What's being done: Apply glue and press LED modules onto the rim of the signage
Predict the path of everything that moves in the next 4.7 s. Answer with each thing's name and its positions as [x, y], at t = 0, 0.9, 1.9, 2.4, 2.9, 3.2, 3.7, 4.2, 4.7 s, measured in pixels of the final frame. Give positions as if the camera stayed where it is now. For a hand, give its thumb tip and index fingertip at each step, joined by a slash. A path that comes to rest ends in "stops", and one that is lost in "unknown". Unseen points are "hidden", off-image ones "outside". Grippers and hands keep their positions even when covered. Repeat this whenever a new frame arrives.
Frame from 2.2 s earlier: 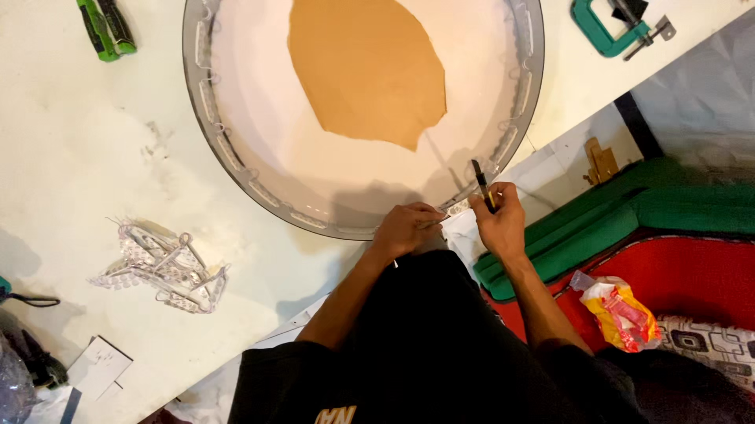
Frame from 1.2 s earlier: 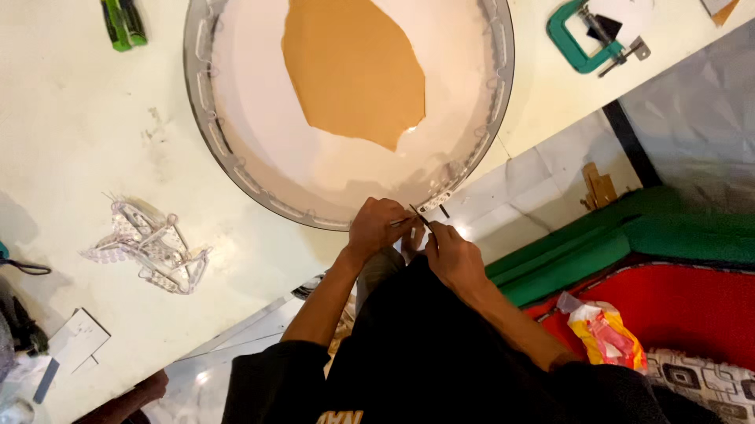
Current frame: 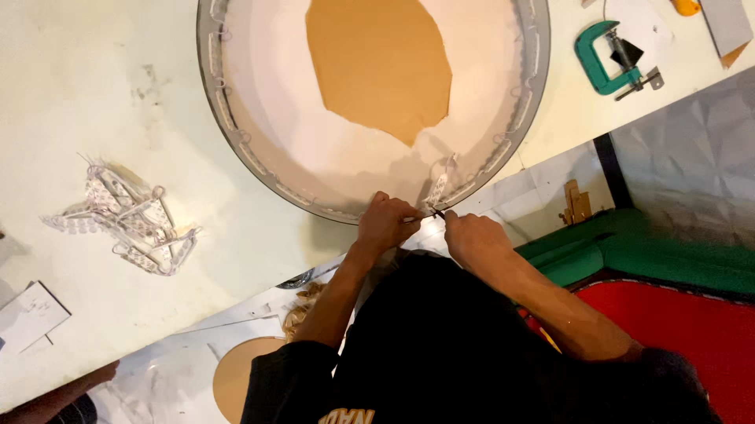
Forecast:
slim yellow and black utility knife: [441, 214] [431, 212] [465, 218] [468, 225] [467, 222] [423, 131] [406, 148] [420, 114] [341, 185]
short string of white LED modules: [441, 183] [440, 172] [428, 163] [431, 166] [409, 148] [408, 143] [398, 152] [406, 127] [313, 192]
left hand: [419, 222]/[417, 222] [418, 223]/[420, 211] [417, 221]/[412, 217] [422, 220]/[410, 223] [422, 222]/[408, 222] [416, 218]/[412, 220] [419, 220]/[419, 216] [417, 224]/[421, 211] [318, 192]/[325, 194]
right hand: [458, 233]/[459, 231] [442, 219]/[451, 222] [433, 214]/[445, 219] [433, 216]/[446, 226] [428, 214]/[439, 222] [425, 152]/[438, 132] [397, 168]/[415, 150] [395, 127]/[412, 104] [321, 205]/[331, 177]

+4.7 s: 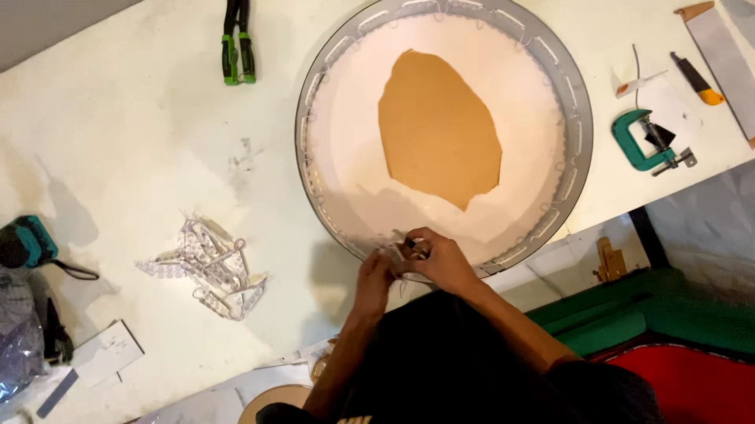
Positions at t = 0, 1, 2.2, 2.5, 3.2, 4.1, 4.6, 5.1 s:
round gray-rimmed signage: [444, 137] [444, 137] [444, 137] [444, 137] [387, 127] [416, 152] stops
slim yellow and black utility knife: [416, 247] [518, 224] [504, 152] [531, 148] [564, 161] [477, 157] [601, 129] [567, 147]
short string of white LED modules: [393, 253] [220, 250] hidden hidden hidden hidden hidden hidden
left hand: [392, 251]/[397, 254] [234, 251]/[214, 245] [264, 288]/[248, 283] [426, 244]/[425, 231] [426, 251]/[429, 253] [443, 276]/[443, 272] [441, 269]/[440, 267] [439, 264]/[439, 260]
right hand: [399, 265]/[407, 240] [511, 229]/[517, 226] [502, 159]/[499, 150] [525, 159]/[532, 146] [551, 168]/[552, 154] [479, 169]/[474, 156] [589, 140]/[598, 124] [570, 153]/[573, 147]

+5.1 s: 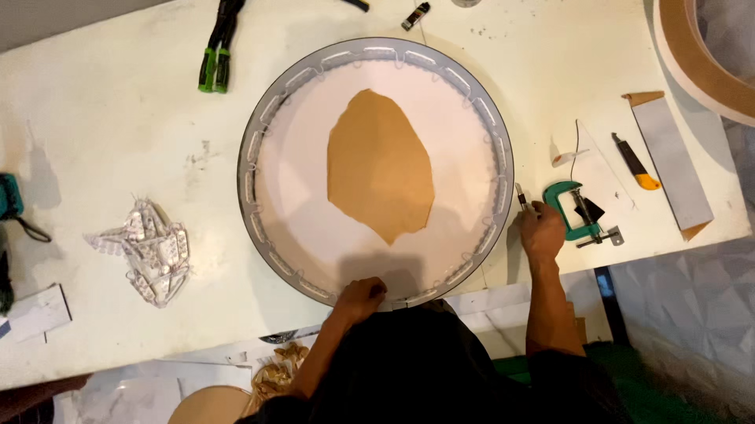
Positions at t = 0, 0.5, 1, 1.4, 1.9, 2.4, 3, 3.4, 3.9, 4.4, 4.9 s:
slim yellow and black utility knife: [524, 203] [525, 226] stops
small white glue bottle: [564, 158] [567, 154] [483, 213] [395, 270] [385, 280] [388, 272] [386, 263] [373, 273] [370, 278] [367, 281] [373, 279]
left hand: [381, 291]/[384, 287] [381, 292]/[384, 288] [373, 320]/[373, 294] [368, 310]/[371, 302] [359, 308]/[361, 304] [355, 310]/[357, 301] stops
right hand: [528, 209]/[534, 203] [550, 154]/[561, 159] [473, 210]/[475, 204] [391, 283]/[388, 274] [381, 290]/[377, 276] [389, 283]/[390, 267] [391, 258]/[392, 259] [374, 271]/[372, 273] [370, 280]/[367, 278] [364, 283]/[362, 281] [373, 281]/[369, 278]

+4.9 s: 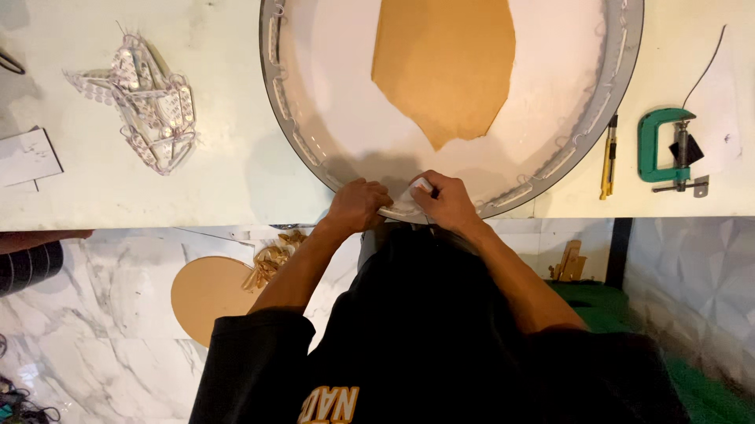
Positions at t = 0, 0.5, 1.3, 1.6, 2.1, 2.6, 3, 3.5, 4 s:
round gray-rimmed signage: [452, 73] [452, 73] [452, 73] [452, 73] [440, 68] [443, 67] [446, 56] stops
small white glue bottle: [419, 187] [409, 198] [444, 190] [459, 175] [486, 187] [510, 180] [535, 154] stops
left hand: [386, 215]/[385, 211] [383, 214]/[382, 210] [385, 213]/[386, 210] [385, 217]/[385, 210] [383, 218]/[384, 210] [406, 223]/[408, 214] [434, 210]/[435, 204] stops
right hand: [417, 189]/[413, 185] [408, 201]/[404, 193] [446, 193]/[438, 185] [457, 184]/[460, 170] [478, 192]/[490, 188] [504, 181]/[508, 182] [529, 156]/[533, 154] stops

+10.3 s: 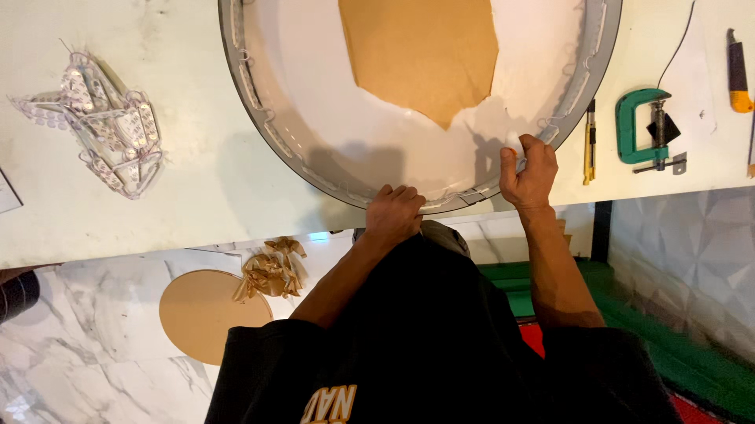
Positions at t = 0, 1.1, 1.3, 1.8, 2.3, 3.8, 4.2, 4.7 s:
small white glue bottle: [514, 141] [514, 142] [515, 142] [499, 152] [477, 189] [470, 191] [491, 177] [481, 174]
right hand: [506, 148]/[519, 142] [506, 149]/[519, 142] [506, 148]/[520, 141] [490, 161]/[499, 146] [486, 187]/[476, 181] [483, 187]/[469, 187] [496, 183]/[491, 168] [485, 182]/[477, 165]

